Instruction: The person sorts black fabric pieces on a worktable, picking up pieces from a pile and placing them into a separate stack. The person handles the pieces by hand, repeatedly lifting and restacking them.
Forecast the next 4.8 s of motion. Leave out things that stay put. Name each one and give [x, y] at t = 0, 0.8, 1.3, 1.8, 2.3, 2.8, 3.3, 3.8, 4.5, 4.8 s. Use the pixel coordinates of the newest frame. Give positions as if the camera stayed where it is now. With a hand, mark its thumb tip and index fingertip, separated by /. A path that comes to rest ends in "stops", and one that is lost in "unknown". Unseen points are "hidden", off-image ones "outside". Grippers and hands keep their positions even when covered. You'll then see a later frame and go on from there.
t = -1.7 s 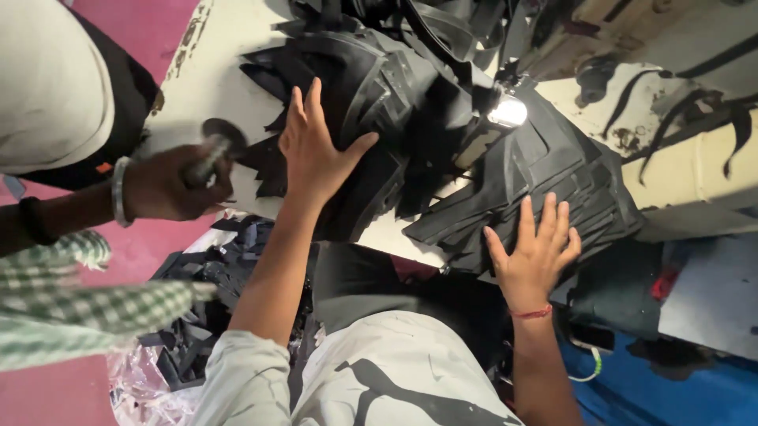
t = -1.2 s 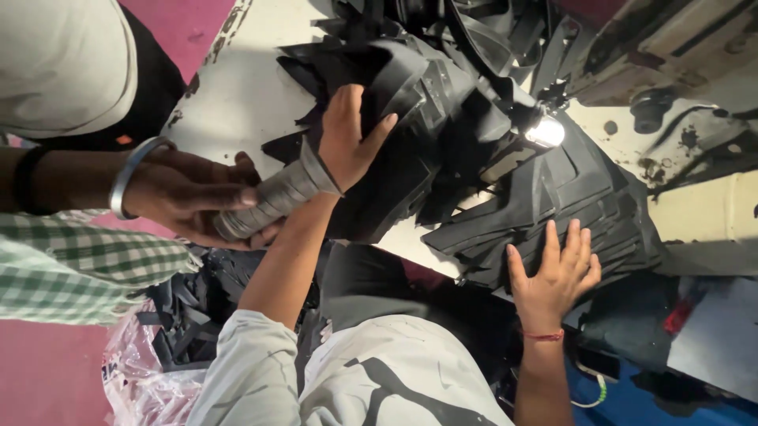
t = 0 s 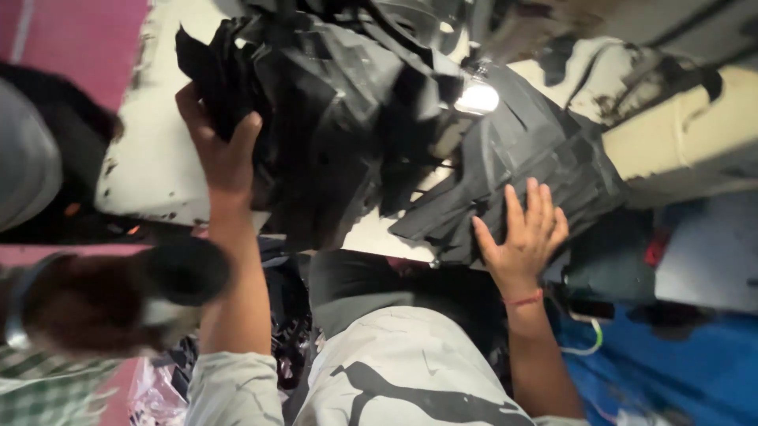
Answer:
bundle of black fabric pieces: [223, 77] [281, 93] [257, 111] [341, 162] [446, 225] [498, 224] [487, 227] [488, 228] [486, 231] [485, 235]
bundle of black fabric pieces: hidden hidden hidden hidden [309, 133] [286, 100] [306, 137] [235, 102] [288, 165] [219, 148]
left hand: [257, 118]/[214, 86] [302, 144]/[260, 88] [300, 198]/[236, 134] [368, 213]/[323, 162] [436, 311]/[427, 244] [272, 118]/[251, 78] [333, 175]/[288, 131] [247, 131]/[228, 112] [318, 218]/[281, 179] [245, 192]/[209, 175]
right hand: [477, 218]/[512, 187] [475, 220]/[508, 192] [478, 225]/[510, 198] [482, 240]/[507, 215] [436, 258]/[434, 227] [510, 264]/[495, 223] [501, 266]/[487, 225] stops

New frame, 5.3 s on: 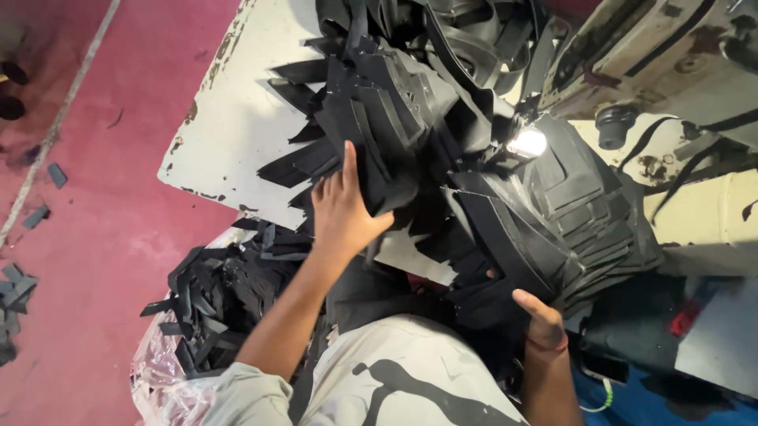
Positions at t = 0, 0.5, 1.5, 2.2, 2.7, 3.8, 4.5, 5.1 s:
bundle of black fabric pieces: [509, 258] [506, 251] [606, 309] [651, 249] [628, 207] stops
bundle of black fabric pieces: [373, 166] [313, 133] [518, 287] [579, 212] [554, 202] stops
bundle of black fabric pieces: hidden hidden [364, 123] [364, 123] [364, 123] [364, 113] [360, 110] [323, 108]
left hand: [389, 216]/[344, 143] [333, 190]/[276, 108] [454, 346]/[516, 288] [555, 281]/[605, 225] [496, 210]/[499, 179] [381, 153]/[356, 118] [367, 168]/[353, 120] [321, 159]/[309, 121]
right hand: [519, 295]/[507, 255] [515, 292]/[510, 246] [503, 392]/[509, 347] [621, 263]/[666, 250] [596, 283]/[655, 274] [546, 240]/[560, 229] stops

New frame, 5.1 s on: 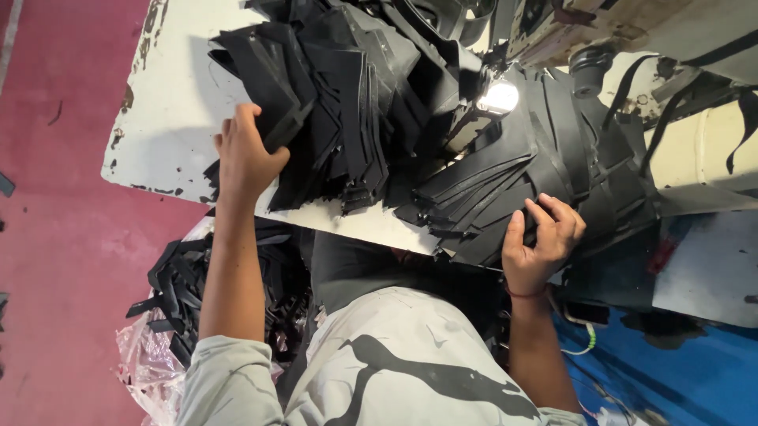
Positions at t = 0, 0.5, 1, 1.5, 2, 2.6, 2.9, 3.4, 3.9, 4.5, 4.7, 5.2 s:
bundle of black fabric pieces: [272, 95] [301, 99] [235, 94] [343, 93] [322, 112] [326, 119] [334, 130] [294, 140] [357, 172] [403, 197] [486, 213] [501, 204]
left hand: [279, 151]/[258, 111] [327, 146]/[281, 98] [276, 119]/[188, 71] [378, 145]/[316, 66] [334, 159]/[299, 92] [331, 181]/[295, 111] [337, 181]/[298, 115] [310, 195]/[231, 126] [370, 227]/[329, 163] [343, 232]/[335, 209] [357, 186]/[347, 153] [351, 160]/[323, 129]
right hand: [518, 214]/[527, 203] [521, 214]/[527, 205] [520, 215]/[526, 206] [521, 218]/[527, 210] [499, 226]/[509, 215] [372, 152]/[382, 112] [353, 158]/[367, 147] [388, 217]/[391, 205] [388, 200]/[386, 169] [420, 270]/[414, 222] [486, 286]/[484, 242] [502, 272]/[498, 231]

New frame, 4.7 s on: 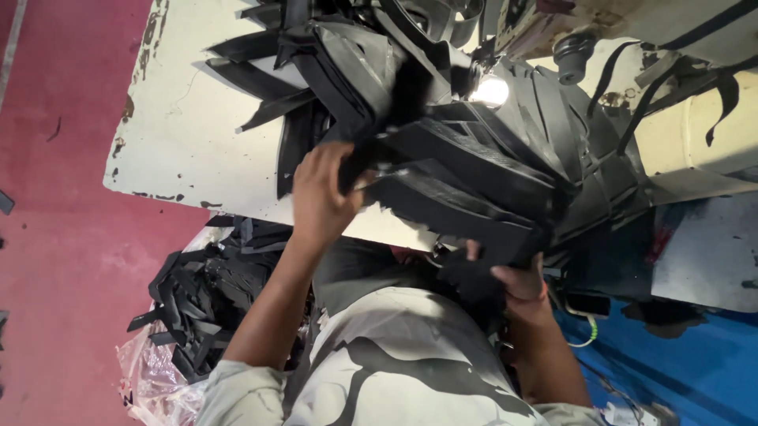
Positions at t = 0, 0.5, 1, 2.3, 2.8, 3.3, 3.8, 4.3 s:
bundle of black fabric pieces: [486, 201] [499, 193] [496, 195] [483, 197] [477, 188] [498, 208] [655, 200] [618, 187]
bundle of black fabric pieces: [349, 101] [339, 97] [317, 84] [317, 74] [377, 150] [429, 208] [604, 174] [570, 141]
left hand: [357, 181]/[346, 149] [350, 156]/[321, 127] [322, 119]/[292, 92] [326, 126]/[290, 56] [403, 243]/[348, 166] [438, 296]/[421, 218] [609, 248]/[609, 173] [577, 193]/[552, 72]
right hand: [489, 274]/[485, 231] [504, 260]/[498, 220] [500, 264]/[490, 224] [492, 264]/[479, 224] [459, 249]/[472, 212] [456, 289]/[472, 245] [546, 240]/[557, 213] [566, 239]/[584, 218]

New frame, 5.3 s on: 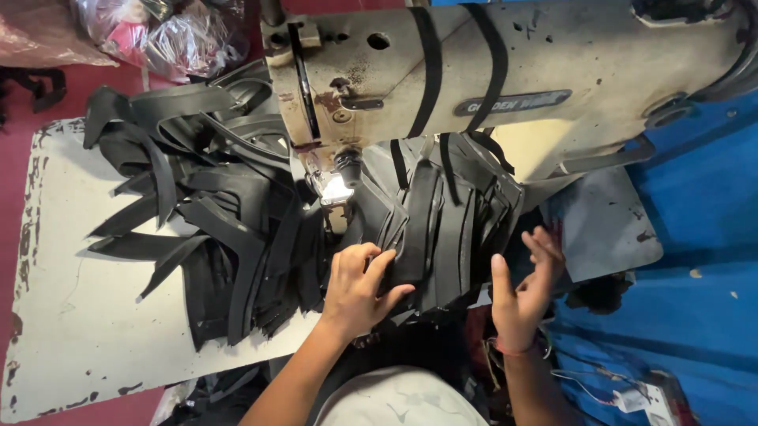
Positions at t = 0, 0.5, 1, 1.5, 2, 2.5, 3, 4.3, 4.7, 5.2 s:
bundle of black fabric pieces: [468, 225] [460, 228] [431, 210] [412, 201] stops
bundle of black fabric pieces: [409, 225] [387, 226] [371, 222] [359, 220] stops
bundle of black fabric pieces: [255, 237] [255, 237] [255, 237] [235, 229] [214, 241] [227, 218] [257, 200] [258, 228] [260, 242] [265, 283]
left hand: [401, 282]/[387, 248] [435, 319]/[432, 258] [427, 289]/[417, 238] [289, 262]/[230, 234] [245, 285]/[193, 248] [254, 230]/[198, 199] [322, 235]/[267, 180] [279, 260]/[218, 221] [284, 270]/[233, 212] [296, 321]/[248, 276]
right hand: [496, 258]/[524, 235] [481, 257]/[495, 218] [456, 201]/[444, 185] [379, 267]/[388, 256] [372, 277]/[372, 267] [371, 274]/[372, 267] [372, 272]/[372, 267] [369, 273]/[369, 268] [365, 293]/[365, 287] [302, 329]/[292, 265]

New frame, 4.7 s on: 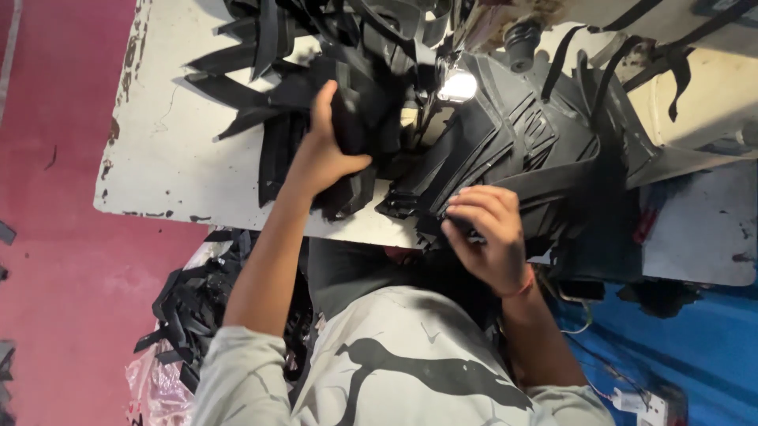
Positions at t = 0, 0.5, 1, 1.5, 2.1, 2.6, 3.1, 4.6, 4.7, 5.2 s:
bundle of black fabric pieces: [349, 130] [353, 169] [354, 187] [391, 187] [414, 197] [470, 198] [464, 197] [460, 196] [460, 195] [454, 195]
bundle of black fabric pieces: hidden [293, 123] [293, 123] [293, 123] [293, 123] [279, 111] [334, 131] [279, 118] [296, 106] [330, 95]
left hand: [362, 168]/[330, 90] [373, 217]/[330, 159] [361, 221]/[323, 178] [370, 224]/[317, 177] [413, 278]/[410, 207] [285, 128]/[265, 103] [377, 176]/[361, 146] [286, 138]/[264, 133] [315, 141]/[292, 126] [347, 158]/[330, 123]
right hand: [450, 216]/[455, 209] [370, 228]/[384, 161] [372, 244]/[384, 172] [411, 235]/[432, 197] [409, 258]/[431, 206] [460, 263]/[454, 222] [447, 262]/[454, 230] [443, 263]/[454, 223] [444, 263]/[456, 223] [440, 263]/[447, 227]

